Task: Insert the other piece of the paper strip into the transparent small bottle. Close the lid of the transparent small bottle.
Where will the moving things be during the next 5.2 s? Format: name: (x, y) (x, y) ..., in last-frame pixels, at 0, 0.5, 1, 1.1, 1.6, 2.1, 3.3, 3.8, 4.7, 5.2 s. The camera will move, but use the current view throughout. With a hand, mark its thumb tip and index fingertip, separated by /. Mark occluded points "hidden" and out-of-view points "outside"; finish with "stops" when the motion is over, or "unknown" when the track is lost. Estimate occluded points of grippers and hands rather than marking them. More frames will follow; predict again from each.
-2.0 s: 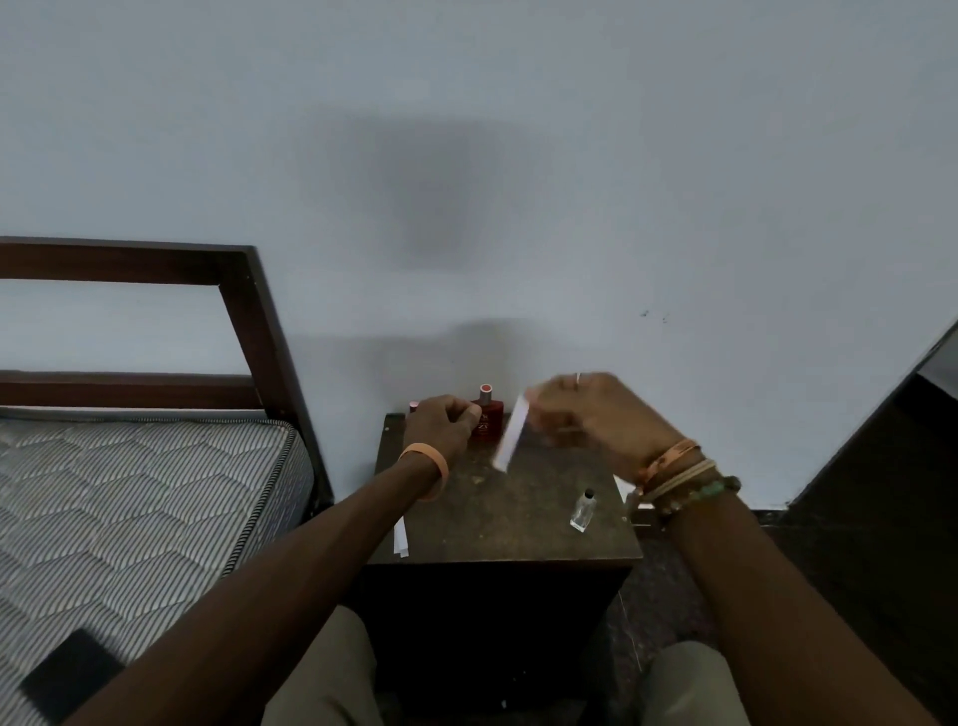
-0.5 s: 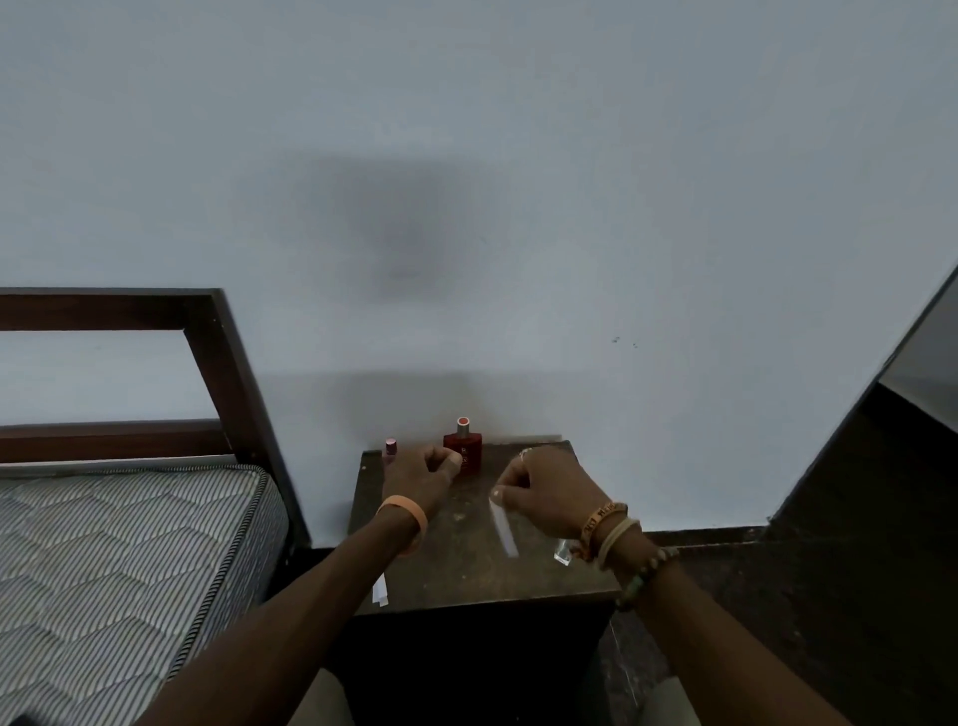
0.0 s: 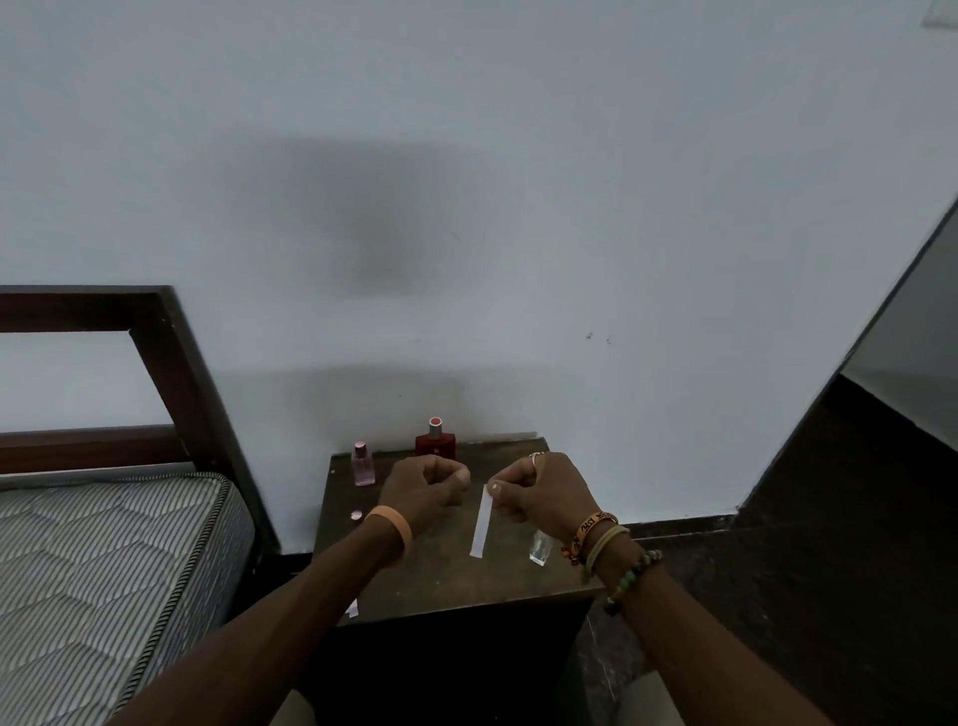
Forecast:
white paper strip: (482, 522) (503, 500) (511, 484) stops
small shiny pink cap: (356, 518) (356, 518) (356, 518) (356, 518) (356, 518) (356, 518) (356, 518) (355, 518) (424, 457) (534, 467)
left hand: (464, 475)/(465, 470) (498, 469)/(501, 461) (503, 462)/(504, 456) (504, 461)/(505, 455) (503, 468)/(504, 459) (501, 462)/(503, 459) (454, 454)/(452, 448) (344, 503)/(341, 490) (418, 466)/(420, 446) (533, 480)/(534, 462)
right hand: (490, 485)/(492, 489) (506, 466)/(505, 468) (511, 455)/(508, 462) (510, 453)/(509, 462) (512, 464)/(514, 474) (508, 456)/(509, 460) (465, 426)/(470, 429) (353, 502)/(357, 492) (421, 461)/(417, 449) (538, 475)/(528, 462)

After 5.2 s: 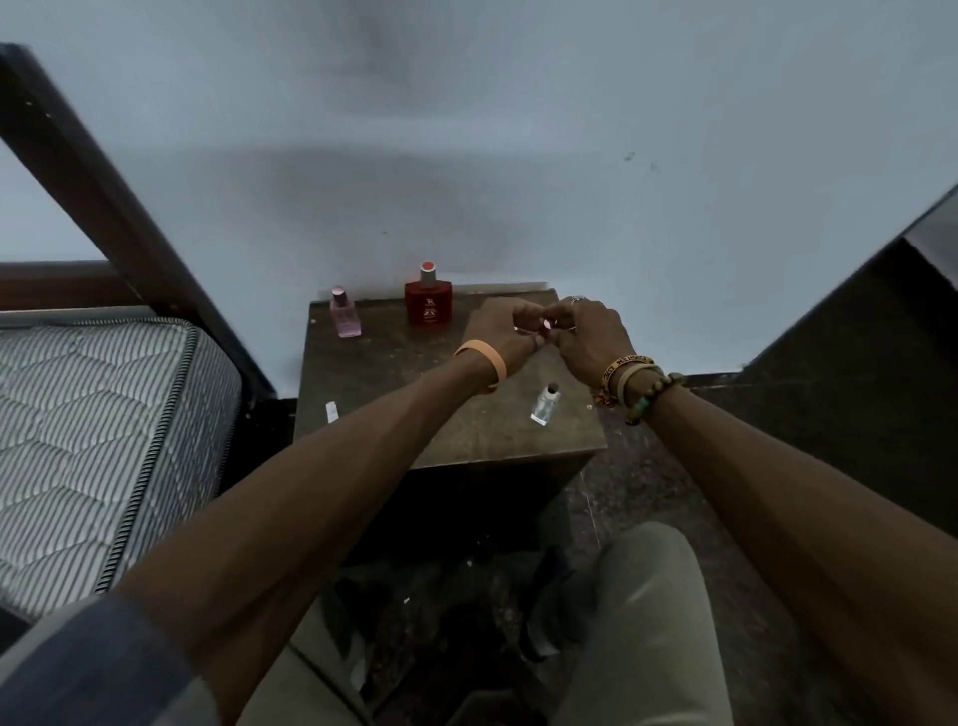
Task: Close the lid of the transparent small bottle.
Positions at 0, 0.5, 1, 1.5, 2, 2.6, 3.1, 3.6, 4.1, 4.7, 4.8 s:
small shiny pink cap: (546, 325) (559, 365) (555, 376) (551, 384) (552, 390) stops
left hand: (546, 341)/(547, 320) (554, 380)/(560, 358) (550, 386)/(552, 367) (552, 394)/(553, 376) (557, 392)/(561, 384) (555, 390)/(569, 377) (567, 392)/(560, 375) (563, 388)/(564, 378) (571, 390)/(564, 375) (563, 391)/(572, 380) (573, 391)/(569, 375)
right hand: (551, 335)/(540, 319) (565, 371)/(557, 356) (559, 380)/(552, 366) (551, 393)/(546, 374) (554, 397)/(550, 395) (561, 396)/(556, 394) (555, 401)/(551, 401) (551, 405)/(552, 403) (553, 399)/(554, 402) stops

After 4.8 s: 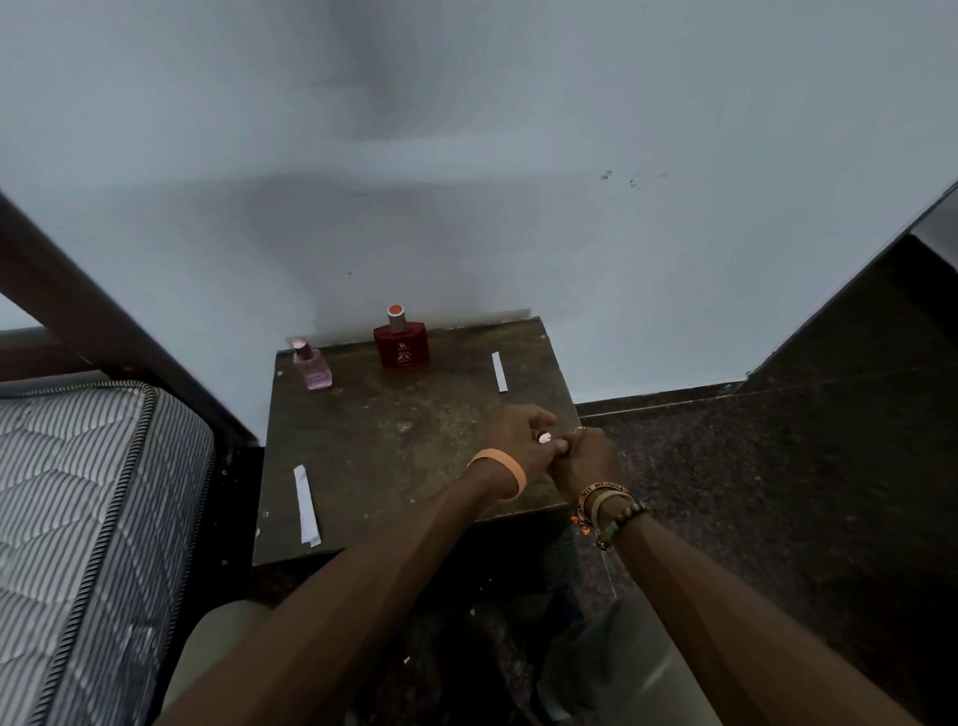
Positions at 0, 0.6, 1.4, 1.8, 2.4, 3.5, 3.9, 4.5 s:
left hand: (562, 441)/(557, 422) (559, 442)/(551, 419) (561, 434)/(547, 419) (556, 437)/(547, 422) (561, 441)/(545, 423) (555, 438)/(547, 422) (565, 452)/(543, 416) (525, 457)/(531, 451)
right hand: (547, 448)/(547, 459) (535, 454)/(543, 456) (538, 456)/(546, 456) (538, 456)/(545, 456) (536, 448)/(544, 459) (531, 459)/(541, 455) (538, 443)/(538, 451) (532, 443)/(534, 442)

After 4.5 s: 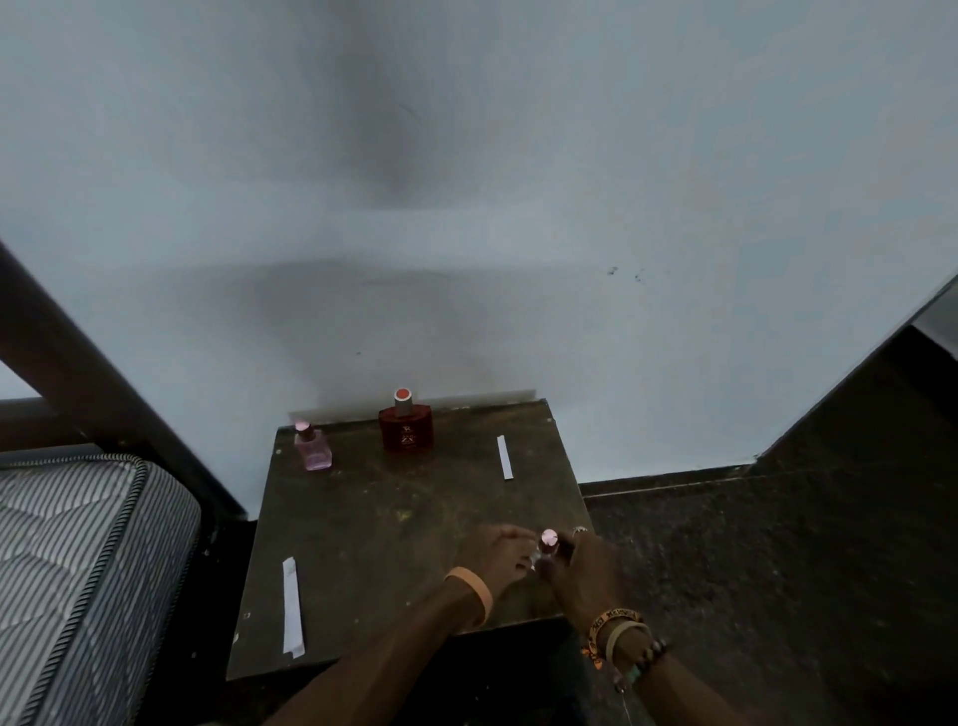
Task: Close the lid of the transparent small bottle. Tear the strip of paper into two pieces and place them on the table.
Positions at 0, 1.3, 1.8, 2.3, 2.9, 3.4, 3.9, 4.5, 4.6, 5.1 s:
small clear glass bottle: (540, 558) (503, 427) stops
small shiny pink cap: (549, 539) (505, 407) stops
stack of white paper strips: (292, 608) (292, 608) (292, 608) (292, 608) (292, 608) (292, 608) (303, 618) (297, 618) (308, 604) (327, 589)
left hand: (531, 556)/(538, 549) (496, 430)/(498, 415) (493, 435)/(496, 421) (480, 436)/(492, 429) (339, 494)/(347, 484) (280, 573)/(281, 564) (297, 576)/(292, 567) (293, 572)/(290, 569) (297, 569)/(291, 565) (309, 550)/(307, 540)
right hand: (540, 543)/(541, 541) (505, 430)/(498, 412) (502, 425)/(499, 415) (529, 437)/(537, 405) (400, 477)/(400, 463) (291, 595)/(287, 605) (292, 605)/(292, 616) (281, 602)/(290, 604) (282, 596)/(295, 591) (312, 568)/(321, 569)

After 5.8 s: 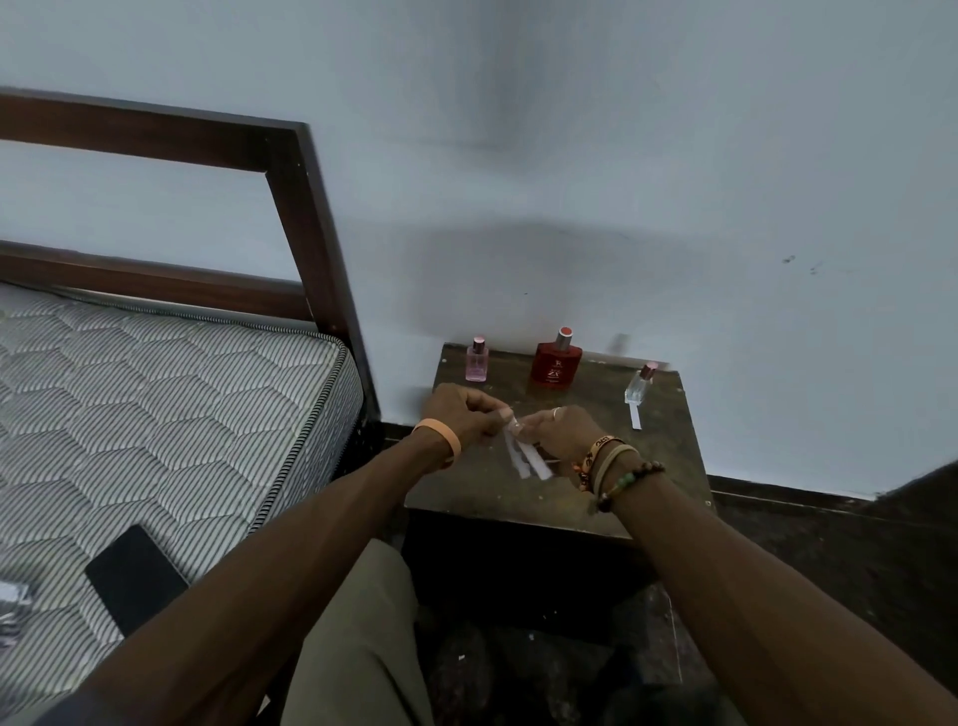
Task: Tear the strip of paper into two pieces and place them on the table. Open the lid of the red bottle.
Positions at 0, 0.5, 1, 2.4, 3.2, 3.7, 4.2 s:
stack of white paper strips: (516, 454) (509, 455) (505, 475) (479, 447) stops
white paper strip: (534, 457) (517, 456) hidden (522, 461) (526, 476) stops
left hand: (507, 417)/(507, 414) (505, 413)/(503, 414) (481, 425)/(487, 424) (525, 428)/(524, 430) (527, 447)/(525, 448) (520, 431)/(511, 425) (540, 364)/(529, 335)
right hand: (517, 430)/(517, 437) (504, 423)/(508, 425) (486, 419)/(488, 424) (516, 455)/(528, 441) (523, 486)/(533, 474) (538, 458)/(551, 456) (563, 372)/(589, 346)

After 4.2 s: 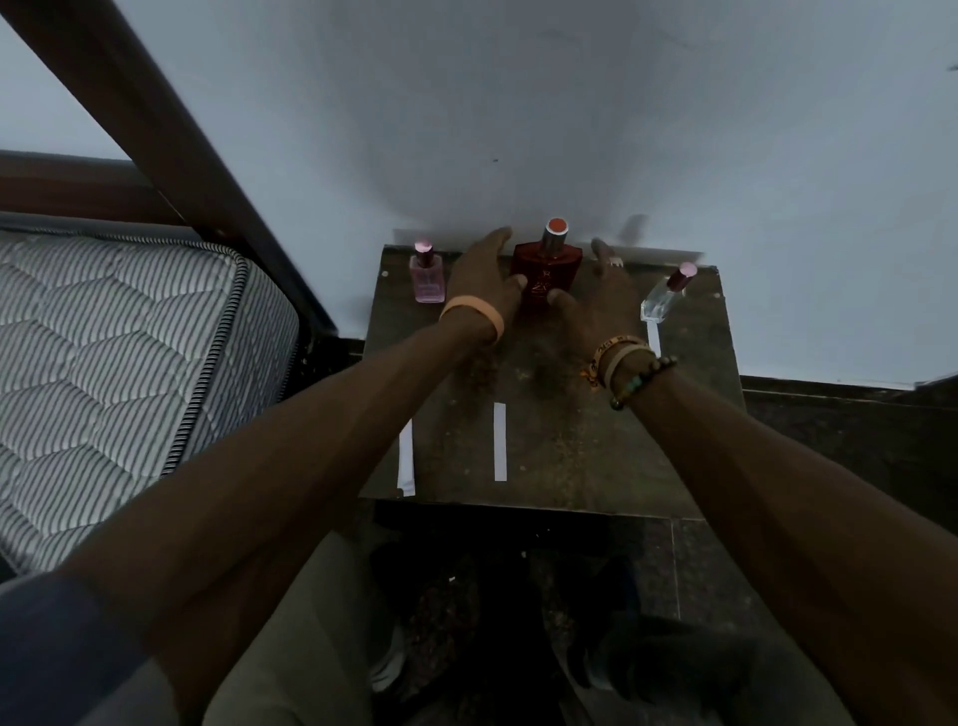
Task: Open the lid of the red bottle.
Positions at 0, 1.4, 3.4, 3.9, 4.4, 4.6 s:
red perfume bottle: (545, 269) (672, 444) hidden hidden (678, 452) (681, 449)
left hand: (518, 277)/(502, 232) (663, 451)/(686, 429) unknown
right hand: (553, 291)/(593, 245) (657, 461)/(679, 444) unknown

